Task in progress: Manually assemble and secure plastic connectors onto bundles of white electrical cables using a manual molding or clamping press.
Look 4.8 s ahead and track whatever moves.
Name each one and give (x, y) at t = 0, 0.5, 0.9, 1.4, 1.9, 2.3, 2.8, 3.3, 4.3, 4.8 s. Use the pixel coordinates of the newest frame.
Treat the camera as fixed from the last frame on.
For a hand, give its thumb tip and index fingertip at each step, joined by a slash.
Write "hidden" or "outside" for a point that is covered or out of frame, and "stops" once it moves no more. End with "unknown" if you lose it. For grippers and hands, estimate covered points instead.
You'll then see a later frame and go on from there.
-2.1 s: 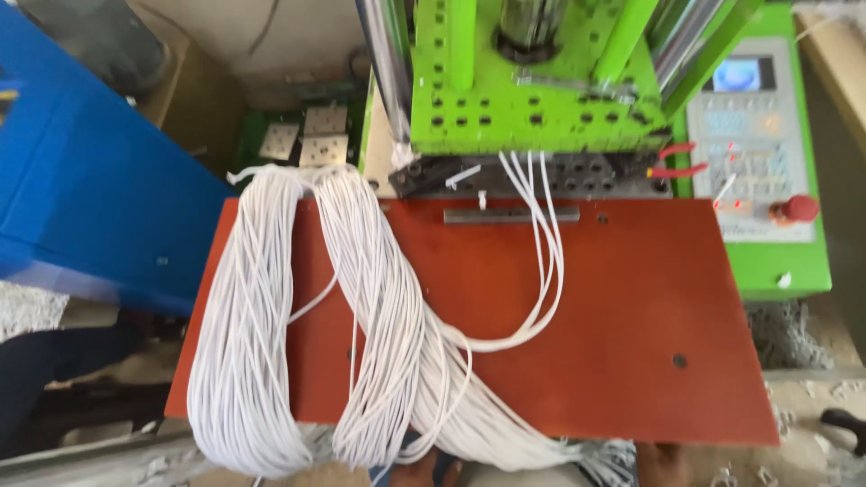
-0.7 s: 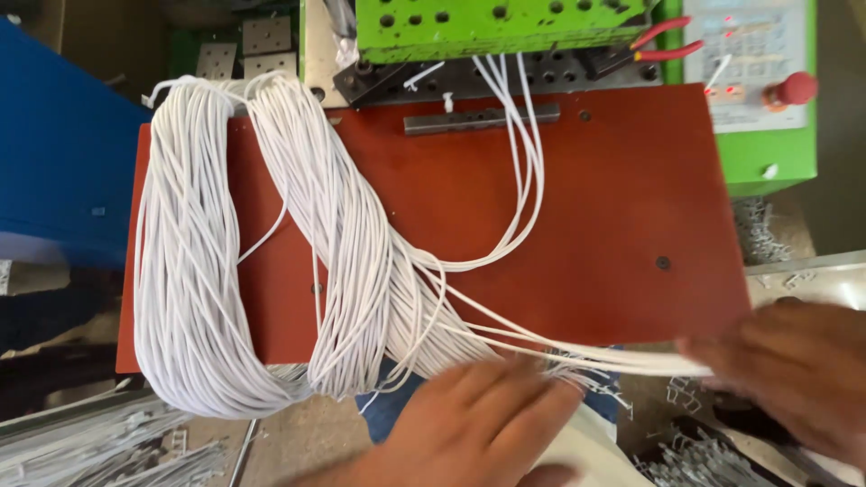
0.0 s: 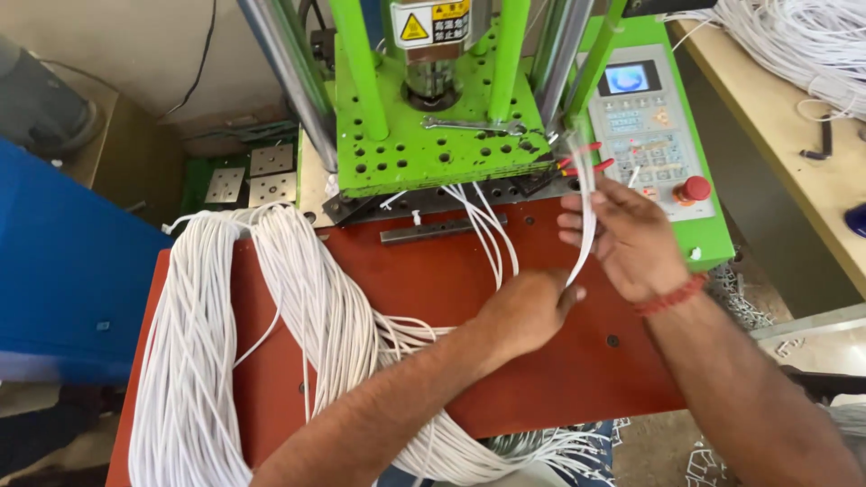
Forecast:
notched metal fixture bar: (444, 229) (444, 229) (444, 229) (453, 221) (557, 195) (559, 199) (557, 213) (540, 189) (541, 193) (543, 195)
small bunch of white cables: (578, 268) (573, 319) (576, 350) (581, 347) (581, 348) (580, 343) stops
left hand: (580, 291)/(561, 296) (503, 176)/(507, 153) (513, 219)/(526, 197) (406, 239)/(397, 234) (516, 235)/(523, 221) (510, 238)/(518, 214) (518, 259)/(517, 228) (508, 214)/(510, 206) (533, 227)/(521, 207) (515, 234)/(504, 227)
right hand: (599, 195)/(583, 179) (564, 231)/(545, 244) (540, 252)/(527, 262) (557, 223)/(557, 227) (560, 222)/(558, 224) (557, 230)/(563, 223) (562, 227)/(561, 225) (559, 225)/(558, 223) (548, 222)/(550, 220) (564, 217)/(566, 216)

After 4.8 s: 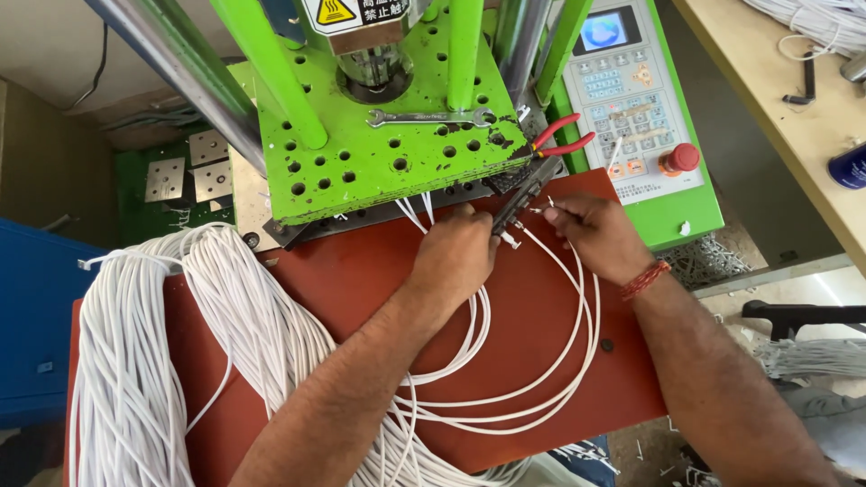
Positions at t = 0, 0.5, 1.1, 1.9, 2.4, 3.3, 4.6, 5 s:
notched metal fixture bar: (521, 199) (520, 199) (521, 197) (522, 199) (522, 199) (518, 223) stops
small bunch of white cables: (476, 331) (476, 331) (476, 331) (476, 331) (476, 331) (477, 341) (450, 347) (446, 348)
small bunch of white cables: (575, 361) (569, 360) (568, 354) (576, 344) stops
left hand: (493, 242)/(479, 235) (497, 240)/(482, 238) (493, 239)/(482, 239) (498, 245)/(480, 237) (496, 247)/(480, 237) (477, 218)/(468, 202) (378, 232)/(380, 221) (379, 229)/(383, 223)
right hand: (546, 218)/(549, 214) (544, 205)/(547, 195) (546, 212)/(535, 199) (561, 193)/(562, 175) (545, 199)/(548, 191) (584, 157)/(577, 171) (582, 170)/(579, 171) (581, 170)/(578, 172)

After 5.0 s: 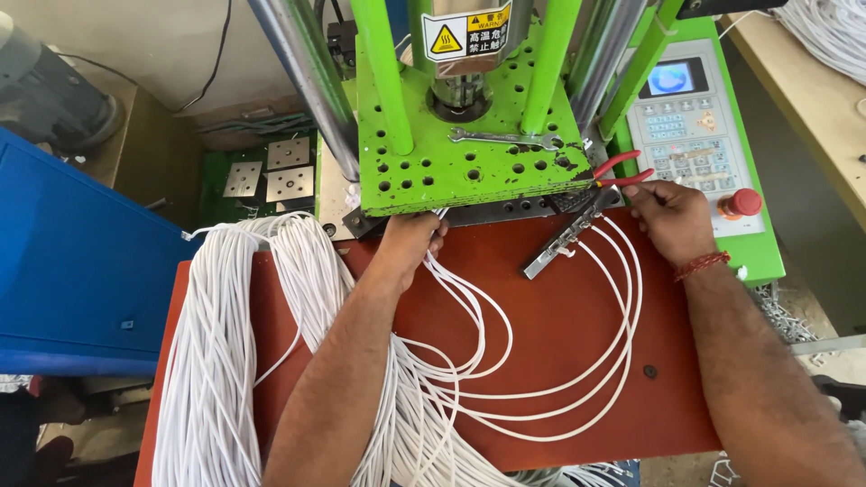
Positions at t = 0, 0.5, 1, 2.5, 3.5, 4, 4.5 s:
left hand: (435, 224)/(439, 220) (437, 221)/(441, 222) (440, 222)/(442, 227) (450, 230)/(441, 220) (454, 236)/(444, 227) stops
right hand: (630, 192)/(627, 195) (632, 192)/(629, 193) (632, 192)/(630, 193) (457, 149)/(456, 133) (455, 122)/(454, 112) (745, 237)/(758, 216) (518, 130)/(513, 122)

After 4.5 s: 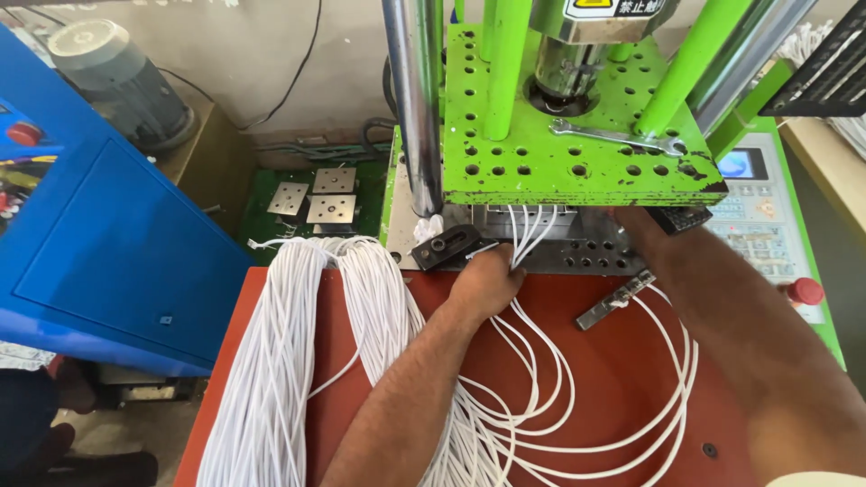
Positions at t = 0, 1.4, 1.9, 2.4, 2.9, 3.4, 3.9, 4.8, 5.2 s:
notched metal fixture bar: (616, 300) (598, 297) (593, 290) (529, 217) hidden hidden hidden hidden hidden
small bunch of white cables: (673, 406) (649, 418) (657, 423) (603, 396) (554, 362) (545, 356) (554, 358) stops
right hand: (586, 184)/(580, 177) (619, 295)/(599, 278) (622, 296)/(608, 283) (558, 228)/(545, 211) (534, 175)/(534, 162) (535, 171)/(538, 158) (532, 194)/(539, 189) (524, 219)/(540, 206) (526, 215)/(529, 200)

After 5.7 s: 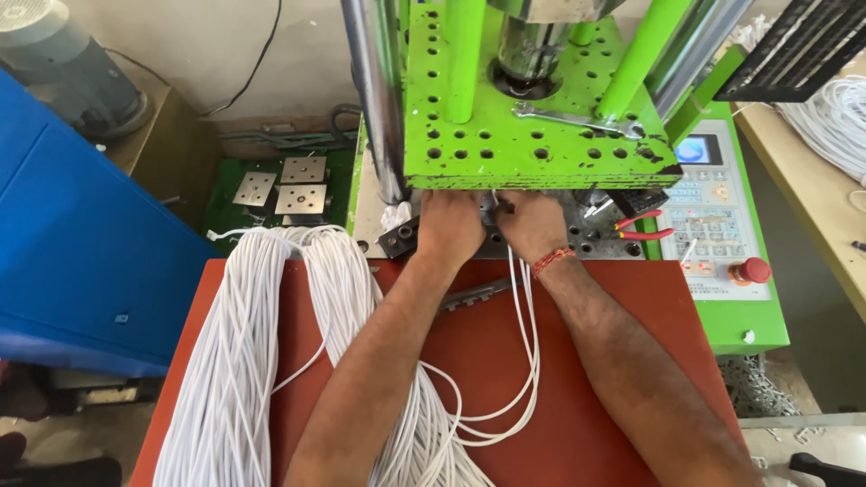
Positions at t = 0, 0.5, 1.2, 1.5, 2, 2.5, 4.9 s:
small bunch of white cables: (530, 358) (531, 361) (532, 358) (534, 358) (533, 357) (536, 363) (552, 357)
left hand: (469, 211)/(475, 190) (468, 196)/(473, 186) (478, 205)/(491, 189) (481, 205)/(493, 188) (482, 207)/(492, 189) (484, 198)/(490, 186) unknown
right hand: (498, 209)/(498, 194) (509, 202)/(522, 195) (512, 199)/(523, 194) (514, 201)/(521, 195) (515, 200)/(519, 197) (523, 193)/(527, 189) unknown

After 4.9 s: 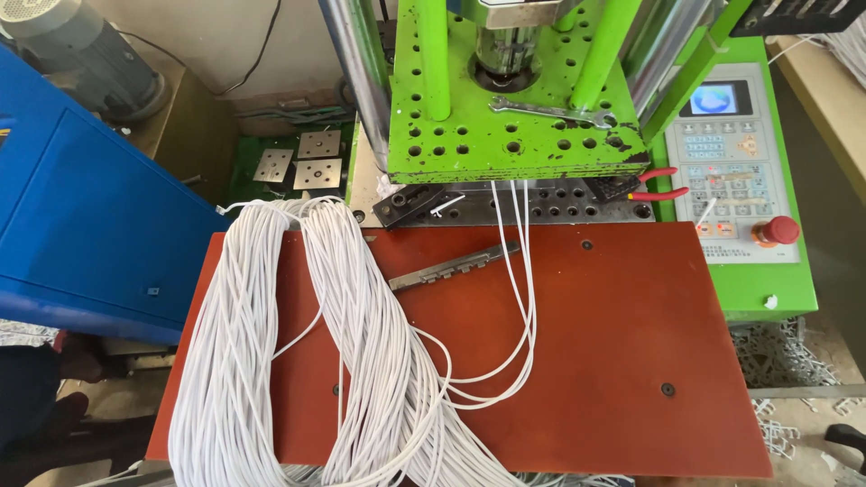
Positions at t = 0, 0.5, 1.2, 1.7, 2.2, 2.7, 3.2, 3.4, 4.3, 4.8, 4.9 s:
notched metal fixture bar: (453, 266) (453, 266) (453, 266) (453, 266) (453, 266) (453, 266) (500, 248) (575, 248) (623, 235) (617, 228) (616, 232)
small bunch of white cables: hidden hidden hidden (535, 452) (584, 364) (611, 336) (611, 356) (614, 370) (634, 382) (626, 389) (619, 384)

